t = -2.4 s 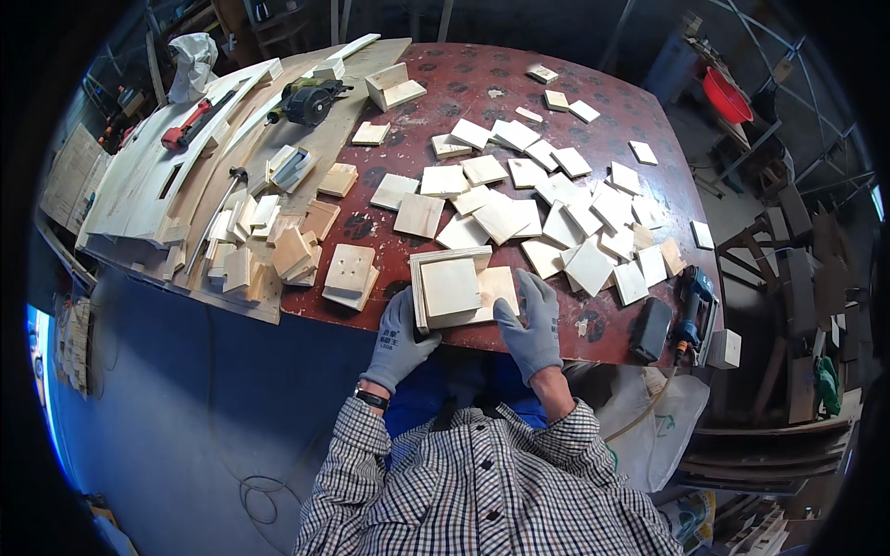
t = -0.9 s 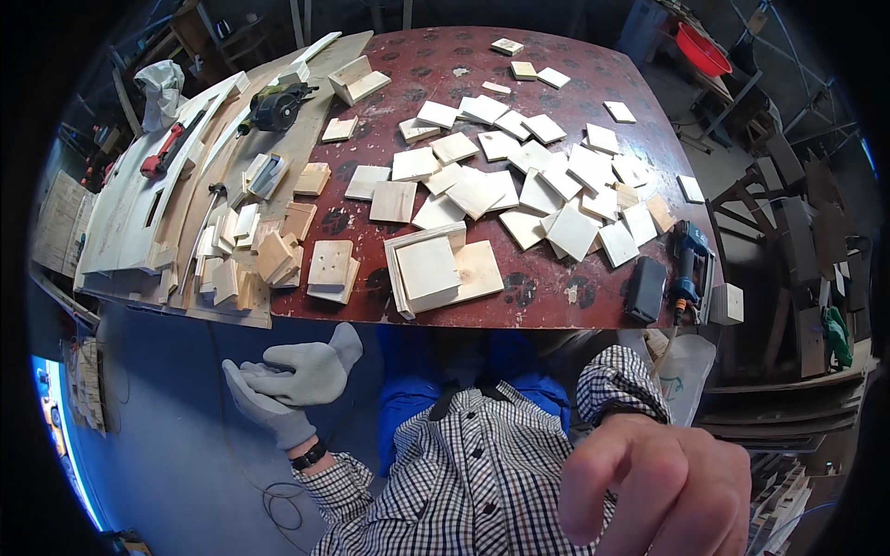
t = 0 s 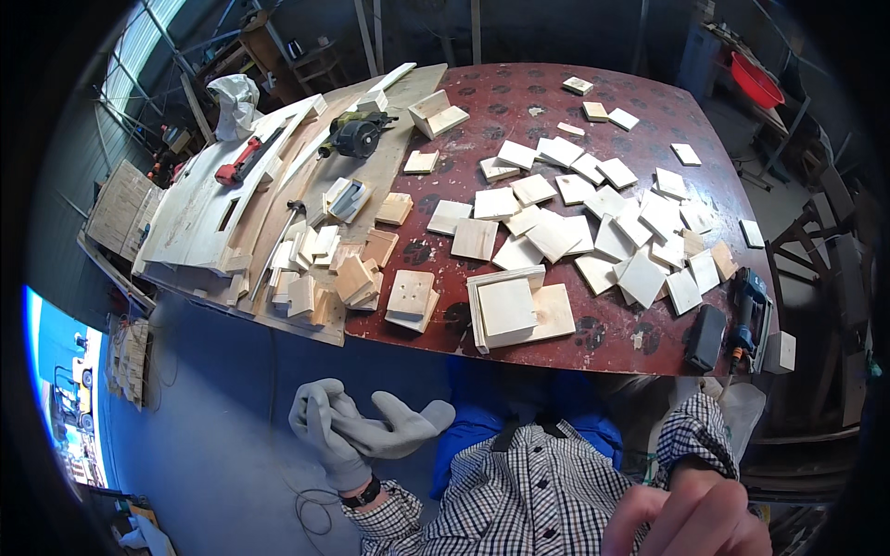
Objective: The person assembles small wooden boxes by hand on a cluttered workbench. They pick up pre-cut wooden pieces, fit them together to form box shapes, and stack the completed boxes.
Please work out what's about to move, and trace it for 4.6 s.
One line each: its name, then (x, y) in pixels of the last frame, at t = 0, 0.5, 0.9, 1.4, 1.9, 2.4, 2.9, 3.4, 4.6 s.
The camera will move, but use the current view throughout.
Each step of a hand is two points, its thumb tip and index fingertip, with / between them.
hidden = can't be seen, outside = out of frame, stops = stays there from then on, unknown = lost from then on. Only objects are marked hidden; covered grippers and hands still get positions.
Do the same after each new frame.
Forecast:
grey work glove: (389, 425) (397, 430) (397, 429) (400, 434) (413, 429) (412, 431) (470, 404) (536, 389) (609, 366)
left hand: (313, 393)/(334, 392) (317, 391)/(341, 395) (318, 390)/(345, 394) (326, 392)/(346, 394) (338, 382)/(364, 389) (341, 382)/(368, 391) (367, 358)/(395, 338) (438, 339)/(464, 334) (590, 392)/(596, 380)

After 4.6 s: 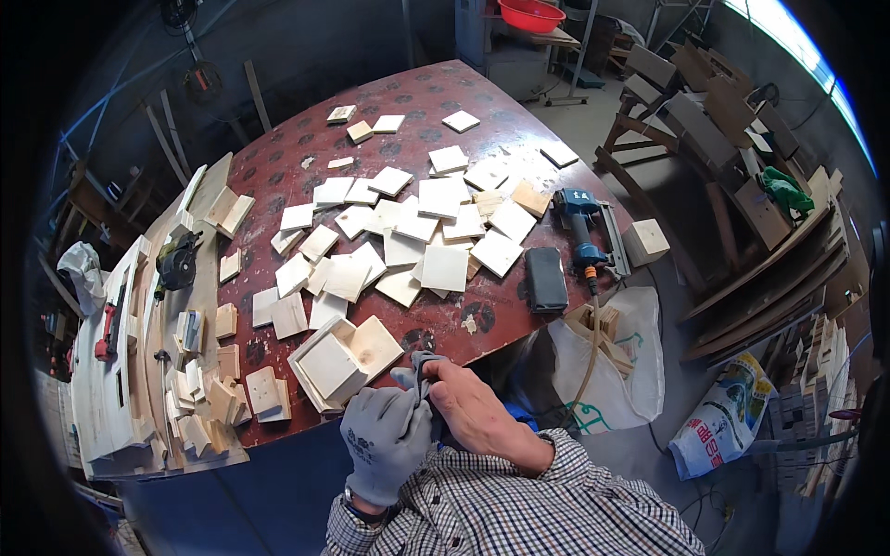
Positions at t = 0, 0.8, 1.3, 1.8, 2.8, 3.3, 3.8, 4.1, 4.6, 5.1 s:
stack of plywood squares: (331, 367) (331, 367) (331, 367) (331, 367) (331, 367) (331, 367) (331, 367) (350, 351) (359, 341) (335, 357)
three-sided wooden corner jig: (345, 360) (345, 360) (345, 360) (345, 360) (345, 360) (345, 360) (345, 360) (341, 357) (366, 335) (352, 346)
grey work glove: (421, 378) (435, 355) (429, 368) (417, 357) (404, 350) (411, 340) (398, 338) hidden hidden hidden
left hand: (419, 409)/(414, 397) (456, 427)/(447, 424) (467, 444)/(457, 439) (461, 427)/(452, 430) (461, 441)/(442, 439) (462, 438)/(444, 440) (442, 422)/(434, 421) (325, 392)/(291, 388) (345, 371)/(339, 367) (332, 384)/(325, 378)
right hand: (434, 383)/(428, 378) (481, 354)/(442, 337) (441, 379)/(431, 365) (407, 328)/(379, 312) (400, 305)/(371, 288) (408, 294)/(371, 288) (381, 297)/(370, 302) (362, 325)/(386, 326) (355, 327)/(372, 324) (325, 353)/(333, 339)

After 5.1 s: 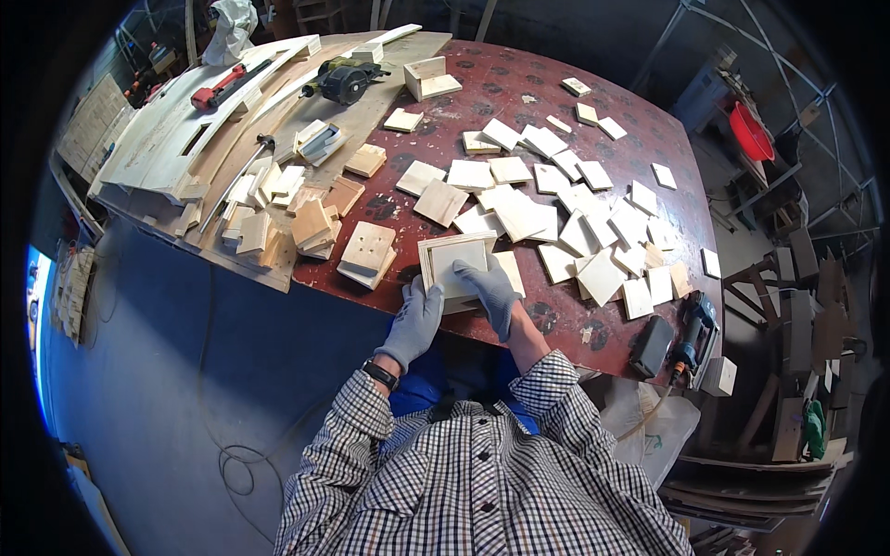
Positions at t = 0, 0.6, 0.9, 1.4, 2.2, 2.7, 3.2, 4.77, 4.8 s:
stack of plywood squares: (459, 271) (538, 314) (523, 310) (529, 309) (514, 328) (524, 334) (534, 338) (519, 333) (519, 333)
three-sided wooden corner jig: (467, 271) (429, 264) stops
left hand: (435, 290)/(423, 279) (389, 260)/(387, 269) (397, 281)/(382, 262) (520, 302)/(522, 279) (530, 347)/(512, 285) (523, 358)/(516, 287) (526, 359)/(529, 291) (516, 354)/(513, 290) (516, 354)/(514, 290)
right hand: (454, 260)/(460, 253) (531, 327)/(560, 279) (517, 325)/(548, 277) (511, 328)/(566, 280) (513, 346)/(548, 304) (523, 347)/(546, 304) (522, 358)/(562, 299) (585, 282)/(626, 289) (585, 283)/(626, 288)

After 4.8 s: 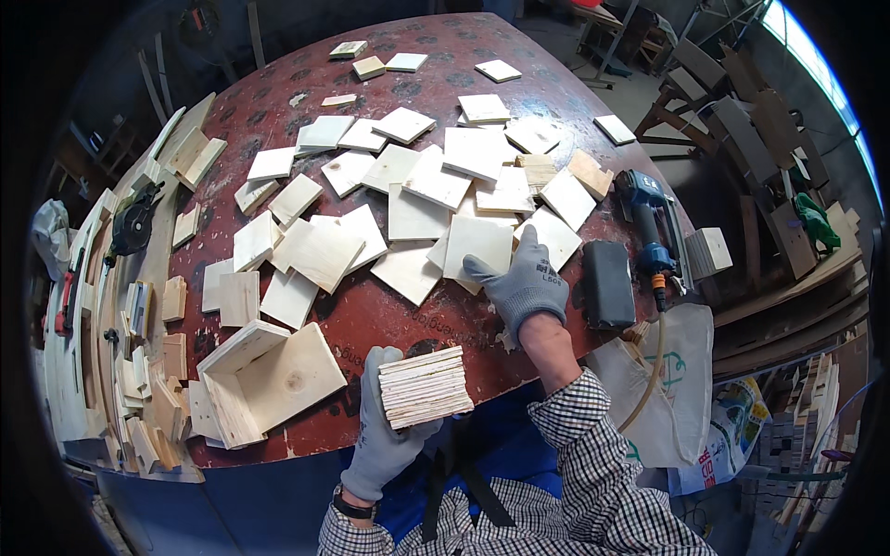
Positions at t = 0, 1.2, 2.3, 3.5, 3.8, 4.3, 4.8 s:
stack of plywood squares: (424, 388) (417, 386) (420, 387) (433, 396) (434, 393) (449, 388) (455, 388)
pale plywood square: (552, 238) (552, 238) (558, 288) (547, 320) (561, 282) (540, 240) hidden
pale plywood square: (324, 252) (324, 252) (324, 252) (324, 252) (324, 252) (324, 252) (338, 238)
left hand: (436, 417)/(375, 351) (436, 420)/(370, 351) (434, 421)/(373, 351) (442, 429)/(399, 358) (443, 425)/(401, 355) (453, 421)/(406, 354) (462, 420)/(410, 354)
right hand: (469, 265)/(529, 231) (510, 314)/(507, 296) (560, 317)/(568, 279) (559, 338)/(555, 320) (572, 285)/(579, 263) (518, 241)/(535, 193) (348, 272)/(334, 225)

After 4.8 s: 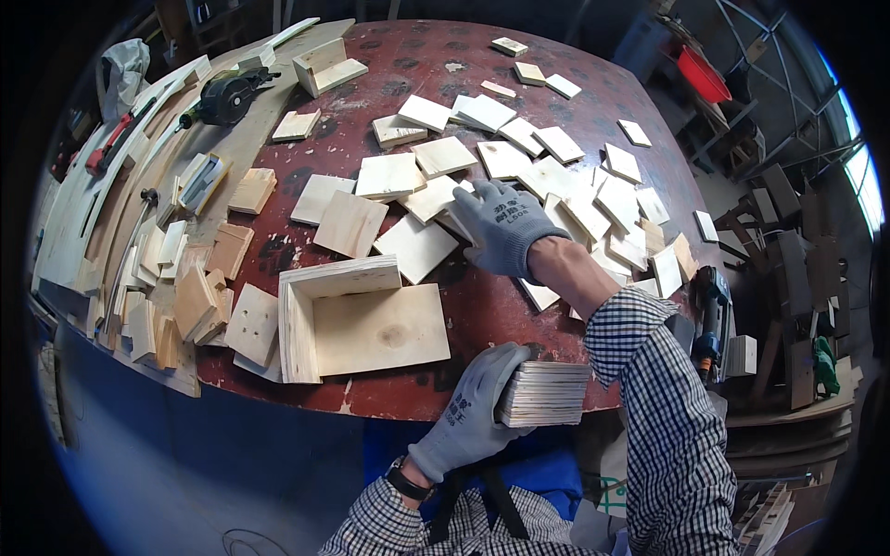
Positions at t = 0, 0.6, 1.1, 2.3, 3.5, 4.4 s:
stack of plywood squares: (544, 393) (544, 395) (536, 395) (521, 399) (527, 405) (533, 404)
pale plywood square: (466, 215) (523, 203) hidden hidden hidden hidden
pale plywood square: (591, 289) (591, 289) hidden (600, 306) hidden (614, 334)
plywood square with brown patch: (540, 289) (540, 289) (540, 289) (540, 289) (552, 304) (539, 319)
right hand: (464, 252)/(464, 202) (541, 180)/(531, 152) (464, 238)/(485, 192) (615, 293)/(618, 286) (566, 307)/(562, 292) (528, 229)/(518, 182)

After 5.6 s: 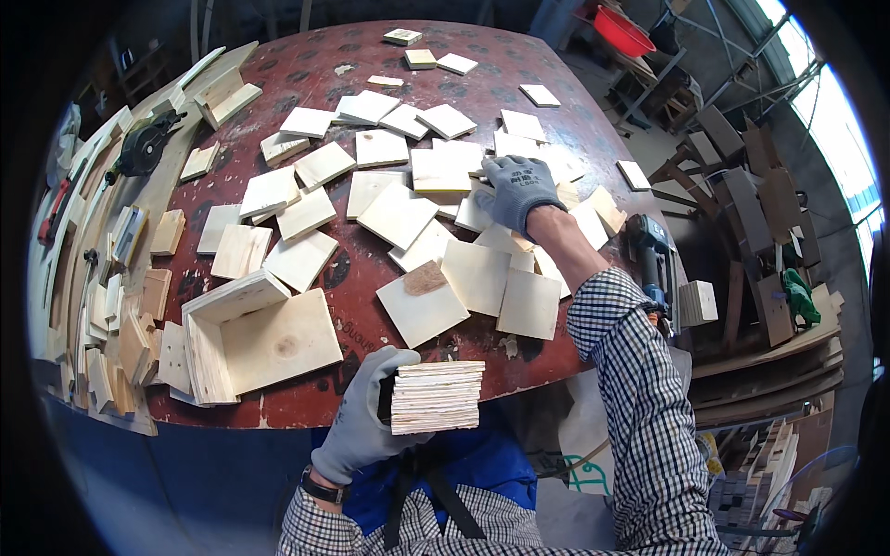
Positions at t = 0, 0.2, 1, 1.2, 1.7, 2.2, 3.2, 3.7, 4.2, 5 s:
stack of plywood squares: (437, 396) (437, 398) (438, 397) (441, 394) (437, 394) (439, 392) (436, 396) (434, 396) (324, 390) (357, 439)
pale plywood square: hidden hidden hidden hidden (452, 194) (462, 178) (487, 340) (547, 323) (532, 371) (543, 388)
left hand: (437, 432)/(412, 357) (436, 432)/(410, 358) (437, 432)/(411, 358) (438, 431)/(412, 357) (437, 430)/(413, 356) (435, 429)/(414, 356) (437, 433)/(412, 354) (437, 432)/(409, 354) (375, 417)/(350, 373) (308, 428)/(344, 376)
right hand: (480, 193)/(488, 173) (462, 224)/(483, 184) (451, 217)/(476, 176) (457, 207)/(466, 176) (453, 224)/(466, 175) (462, 204)/(475, 195) (524, 349)/(520, 308) (590, 323)/(599, 292) (581, 383)/(578, 357) (592, 401)/(587, 371)

